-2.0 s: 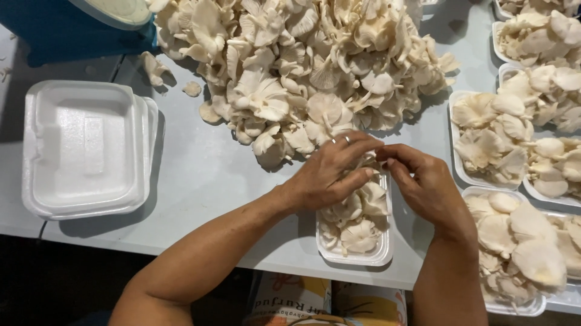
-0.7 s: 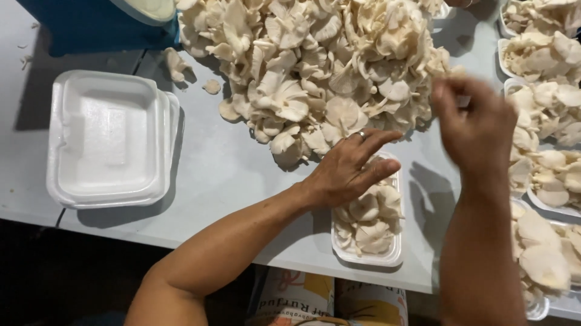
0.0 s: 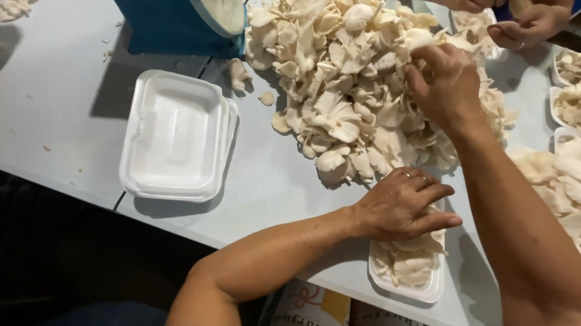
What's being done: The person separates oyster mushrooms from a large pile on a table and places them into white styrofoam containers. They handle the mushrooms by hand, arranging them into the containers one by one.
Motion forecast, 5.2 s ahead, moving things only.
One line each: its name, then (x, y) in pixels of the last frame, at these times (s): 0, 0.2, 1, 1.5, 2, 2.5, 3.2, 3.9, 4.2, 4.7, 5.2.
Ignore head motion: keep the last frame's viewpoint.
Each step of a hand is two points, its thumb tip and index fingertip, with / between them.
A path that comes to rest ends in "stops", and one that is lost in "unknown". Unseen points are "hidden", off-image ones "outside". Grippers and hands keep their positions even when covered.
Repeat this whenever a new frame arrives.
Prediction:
white styrofoam tray of mushrooms: (407, 248) (407, 248) (407, 248) (407, 248) (407, 248) (407, 248) (407, 248) (407, 248) (407, 248) (407, 248) (408, 236)
small yellowish oyster mushroom: hidden hidden hidden hidden hidden (469, 93) (479, 220) (473, 210) (445, 204) (430, 207) hidden
left hand: (455, 223)/(450, 192) (452, 224)/(451, 189) (453, 214)/(449, 186) (451, 207)/(443, 176) (444, 172)/(441, 173) (436, 160)/(438, 173) (415, 184)/(443, 169) (427, 191)/(435, 182) (427, 194)/(443, 177) (421, 200)/(443, 200) (424, 204)/(442, 200)
right hand: (409, 64)/(413, 56) (406, 71)/(408, 64) (368, 102)/(363, 93) outside (392, 3)/(390, 7) (487, 95)/(493, 83) (493, 238)/(496, 233) (484, 223)/(484, 211) (457, 209)/(464, 191) (463, 220)/(479, 189) (453, 267)/(453, 251)

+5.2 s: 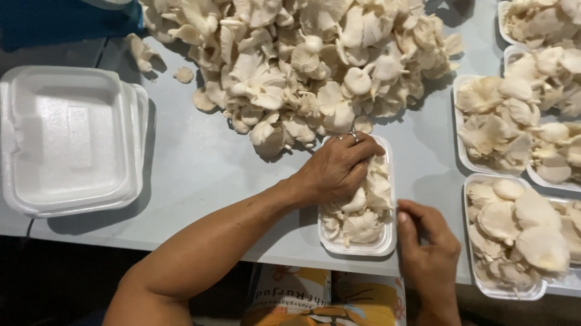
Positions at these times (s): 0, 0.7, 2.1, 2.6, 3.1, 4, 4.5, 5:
white styrofoam tray of mushrooms: (357, 196) (369, 208) (359, 206) stops
oval oyster mushroom with thin stem: hidden hidden hidden hidden (449, 183) (441, 198) (398, 250) (389, 241)
small oyster mushroom piece: hidden hidden hidden hidden hidden (396, 125) (351, 246) (358, 243)
left hand: (362, 161)/(381, 152) (371, 155)/(387, 146) (320, 117)/(323, 120) (388, 182)/(396, 181) (376, 187)/(392, 179) (376, 131)/(391, 131) (346, 250)/(349, 243) (362, 253)/(351, 237)
right hand: (403, 217)/(402, 201) (413, 231)/(415, 213) (403, 231)/(399, 210) (410, 237)/(403, 219) (412, 236)/(405, 221) (432, 211)/(436, 201) (391, 263)/(394, 251) (364, 256)/(373, 237)

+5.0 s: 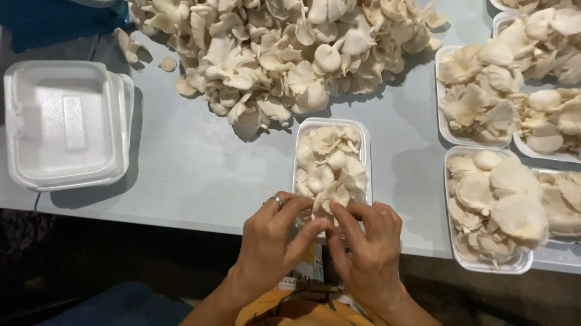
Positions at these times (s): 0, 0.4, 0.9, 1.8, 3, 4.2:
round-capped white oyster mushroom: (327, 59) (327, 59) (327, 59) (325, 61) (346, 139) hidden
left hand: (321, 218)/(313, 204) (312, 204)/(306, 198) (315, 207)/(316, 204) (302, 63)/(300, 62) (342, 105)/(361, 104) (343, 127)/(353, 119)
right hand: (328, 223)/(333, 204) (337, 225)/(340, 211) (341, 216)/(341, 205) (339, 74)/(335, 51) (354, 134)/(345, 133) (341, 70)/(347, 61)

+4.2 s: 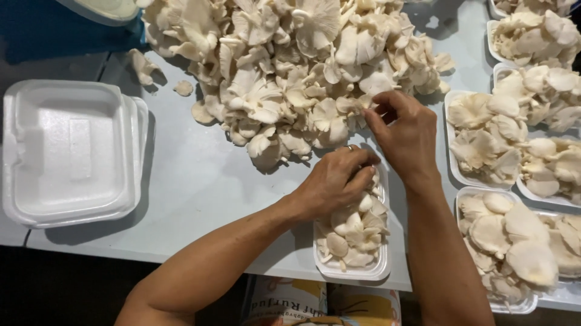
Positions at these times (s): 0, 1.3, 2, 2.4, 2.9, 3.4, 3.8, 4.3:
small pale oyster mushroom: hidden hidden (344, 108) (348, 101) (387, 193) (374, 194) stops
left hand: (372, 170)/(379, 161) (363, 150)/(375, 157) (364, 148)/(370, 162) (363, 150)/(366, 167) (364, 149)/(373, 159) (365, 151)/(373, 161) (364, 151)/(375, 158) (343, 130)/(349, 117)
right hand: (367, 111)/(374, 103) (376, 196)/(379, 198) (346, 118)/(349, 103) (350, 100)/(352, 98) (391, 189)/(392, 182) (378, 192)/(380, 187) (378, 195)/(382, 190) (373, 197)/(377, 190)

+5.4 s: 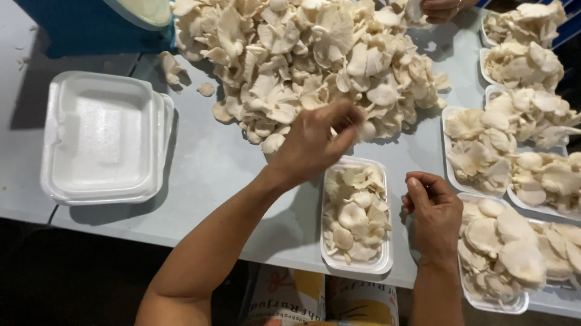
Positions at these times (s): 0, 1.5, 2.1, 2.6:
small white oyster mushroom: hidden hidden (372, 93) (372, 79)
left hand: (358, 132)/(361, 127) (383, 180)/(389, 182) (384, 175)/(395, 168) (376, 150)/(387, 150)
right hand: (411, 183)/(408, 180) (409, 164)/(409, 161) (379, 96)/(376, 87) (376, 87)/(375, 77)

